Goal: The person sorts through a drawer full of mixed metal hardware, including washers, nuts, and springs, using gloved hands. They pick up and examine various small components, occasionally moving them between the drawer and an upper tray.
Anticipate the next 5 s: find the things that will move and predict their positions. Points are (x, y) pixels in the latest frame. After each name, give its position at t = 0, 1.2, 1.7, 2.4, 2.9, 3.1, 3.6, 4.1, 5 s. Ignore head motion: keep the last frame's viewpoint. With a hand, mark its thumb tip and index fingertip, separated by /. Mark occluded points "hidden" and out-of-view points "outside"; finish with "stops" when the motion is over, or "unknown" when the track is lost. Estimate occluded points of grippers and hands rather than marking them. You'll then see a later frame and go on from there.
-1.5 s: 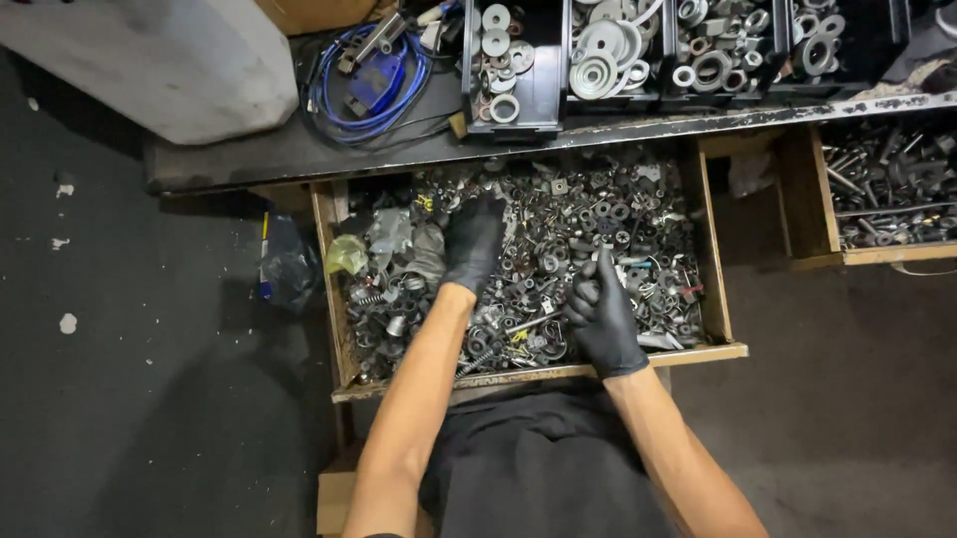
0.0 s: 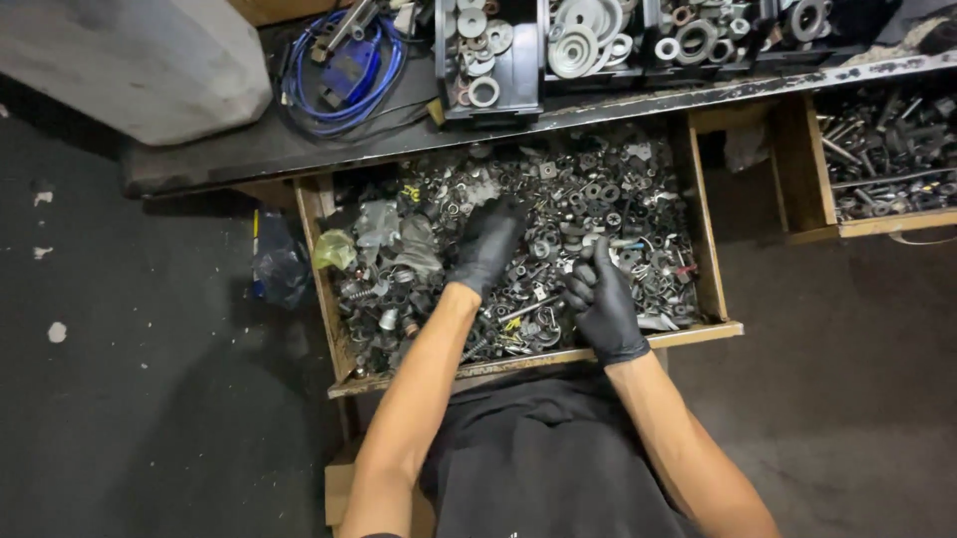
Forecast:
small dark round nut: hidden hidden hidden hidden (582, 276) (578, 278) (494, 252) (470, 216) hidden
left hand: (525, 230)/(523, 222) (516, 226)/(509, 222) (542, 195)/(539, 187) (588, 285)/(590, 250) (581, 286)/(582, 264) (583, 281)/(584, 264) (500, 252)/(485, 232) (479, 230)/(466, 198) (549, 282)/(543, 234)
right hand: (604, 237)/(582, 253) (605, 211)/(586, 240) (612, 244)/(592, 264) (592, 237)/(561, 244) (619, 241)/(553, 237) (618, 243)/(550, 238) (535, 187)/(521, 190) (472, 151)/(455, 123) unknown

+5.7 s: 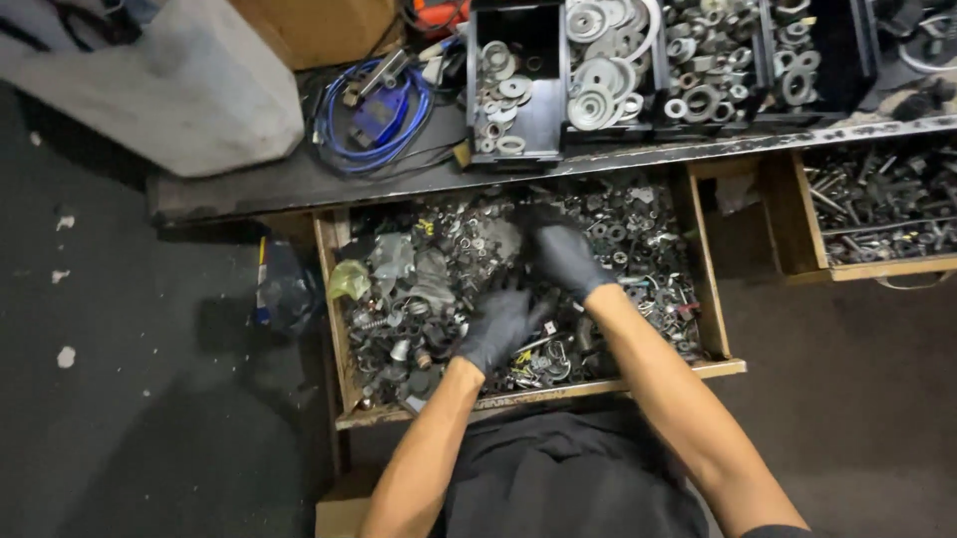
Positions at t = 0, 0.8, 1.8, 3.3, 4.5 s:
left hand: (557, 300)/(534, 287) (484, 267)/(453, 229) (482, 302)/(474, 275) (532, 330)/(531, 298) (513, 285)/(508, 263)
right hand: (520, 241)/(524, 234) (544, 310)/(538, 286) (510, 253)/(504, 232) (808, 77)/(832, 51) (475, 235)/(479, 233)

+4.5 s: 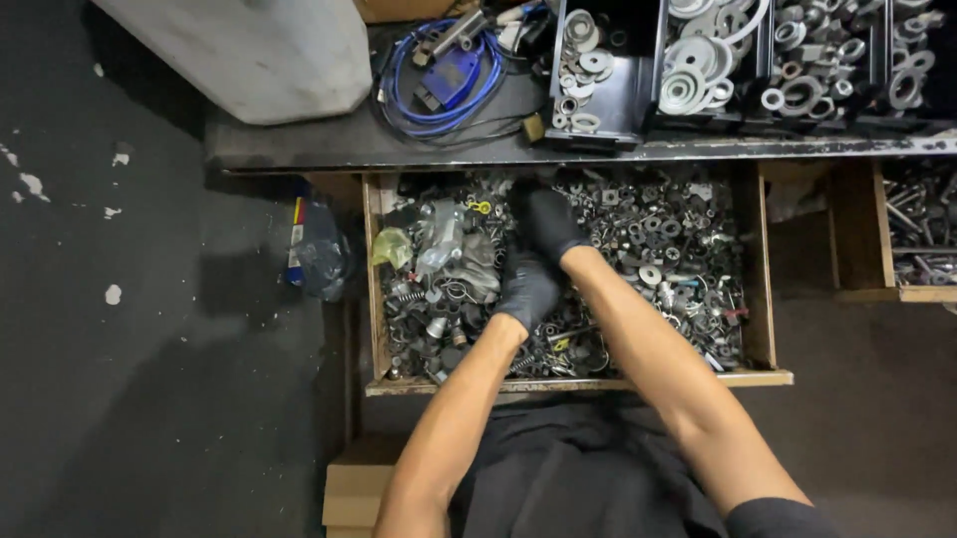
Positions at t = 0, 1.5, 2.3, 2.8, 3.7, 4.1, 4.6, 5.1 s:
square metal nut: hidden hidden hidden hidden hidden (675, 287) (674, 305) (673, 309)
left hand: (552, 272)/(549, 249) (487, 214)/(494, 185) (527, 237)/(512, 214) (561, 239)/(539, 209) (604, 252)/(604, 231) (671, 310)/(664, 275) (671, 321)/(661, 289) (665, 320)/(676, 289)
right hand: (520, 217)/(523, 216) (643, 286)/(654, 274) outside (738, 175)/(742, 160) (661, 191)/(655, 182) (696, 272)/(675, 273) (702, 293)/(667, 302) (672, 321)/(674, 289)

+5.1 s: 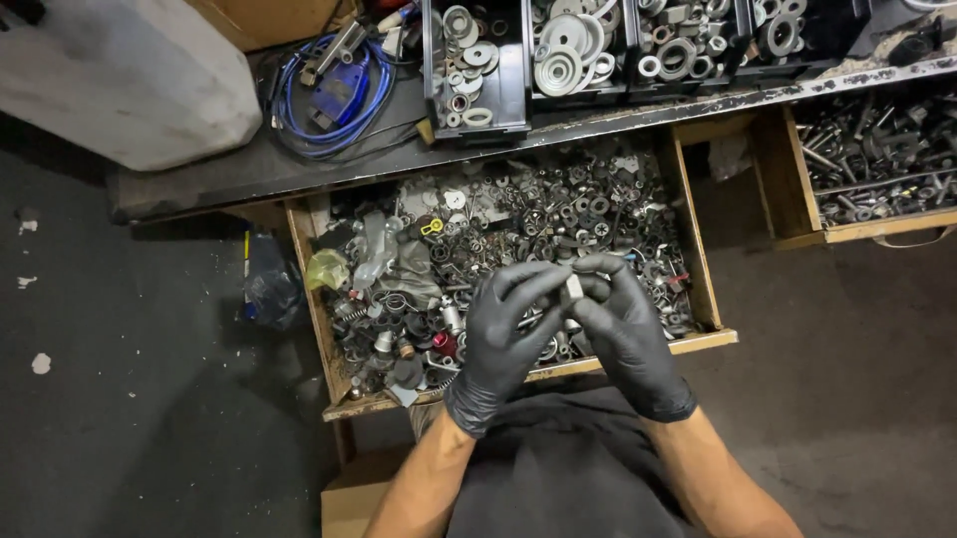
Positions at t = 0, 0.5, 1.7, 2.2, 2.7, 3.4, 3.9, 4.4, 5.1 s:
large flat silver washer: (455, 199) (455, 199) (455, 199) (455, 199) (455, 199) hidden hidden hidden (518, 254)
square metal nut: (573, 288) (640, 241) hidden hidden hidden hidden hidden hidden hidden
left hand: (565, 301)/(564, 270) (580, 304)/(566, 238) (507, 273)/(484, 237) (508, 279)/(488, 232) (507, 287)/(504, 243) (438, 207)/(430, 207) (430, 202)/(424, 196) (451, 199)/(440, 187) (449, 192)/(446, 198)
right hand: (575, 301)/(578, 268) (643, 243)/(652, 220) (481, 177)/(481, 172) (531, 234)/(520, 185) outside (479, 210)/(485, 211) (474, 214)/(470, 204) (512, 206)/(497, 220) (529, 217)/(503, 222)

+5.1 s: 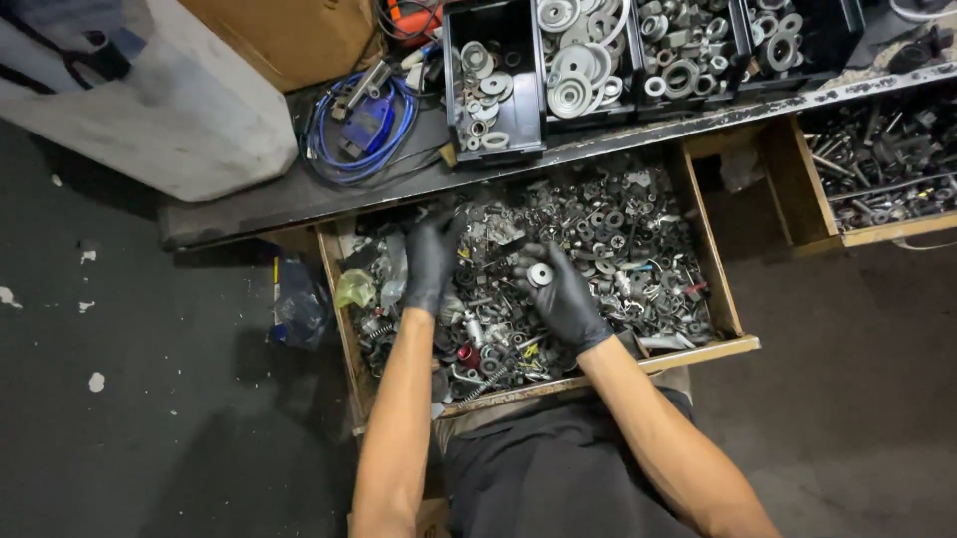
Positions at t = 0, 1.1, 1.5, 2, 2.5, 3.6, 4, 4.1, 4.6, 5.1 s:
large flat silver washer: (540, 275) (533, 286) (535, 301) (537, 320) (535, 315) (529, 291) (538, 295) (540, 294) (549, 286) (544, 285)
left hand: (472, 218)/(470, 224) (494, 252)/(478, 222) (532, 295)/(525, 271) (468, 232)/(456, 235) (470, 214)/(458, 208) (531, 286)/(525, 269) (542, 290)/(541, 281) (544, 291)/(544, 283) (553, 287)/(537, 249) (546, 300)/(538, 267)
right hand: (549, 239)/(524, 245) (549, 253)/(519, 259) (544, 260)/(513, 268) (542, 280)/(528, 294) (537, 284)/(522, 293) (571, 252)/(517, 253) (567, 256)/(520, 255) (566, 257)/(523, 256) (578, 251)/(541, 253) (594, 246)/(535, 236)

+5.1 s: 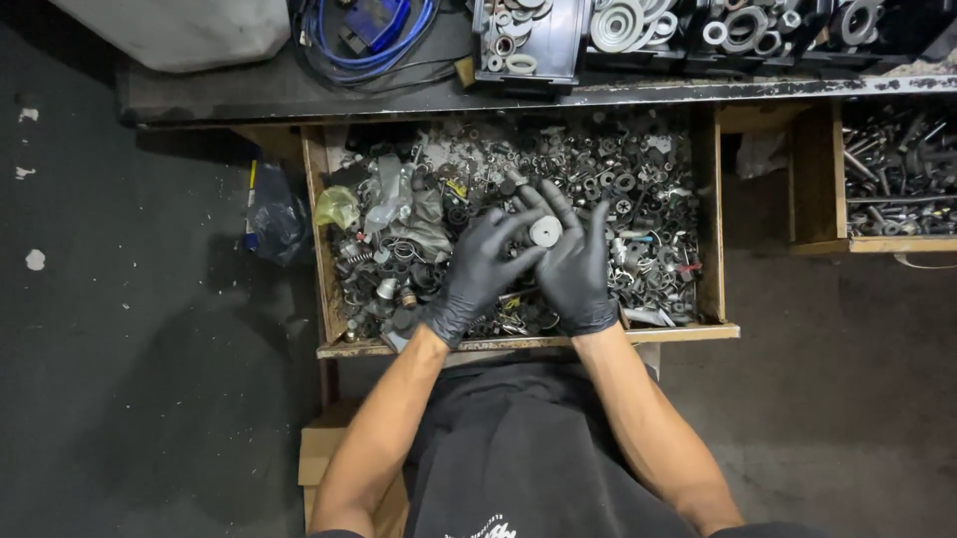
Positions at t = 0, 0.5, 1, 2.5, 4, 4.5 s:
large flat silver washer: (546, 232) (575, 257) (556, 251) (575, 261) (561, 265) hidden
left hand: (543, 249)/(541, 213) (438, 168)/(441, 166) (498, 196)/(494, 198) (506, 182)/(494, 185) (556, 255)/(560, 247) (550, 293)/(549, 257)
right hand: (606, 199)/(544, 179) (589, 215)/(563, 214) (590, 215)/(549, 209) (616, 227)/(569, 222) (600, 231)/(555, 225) (648, 95)/(622, 115)

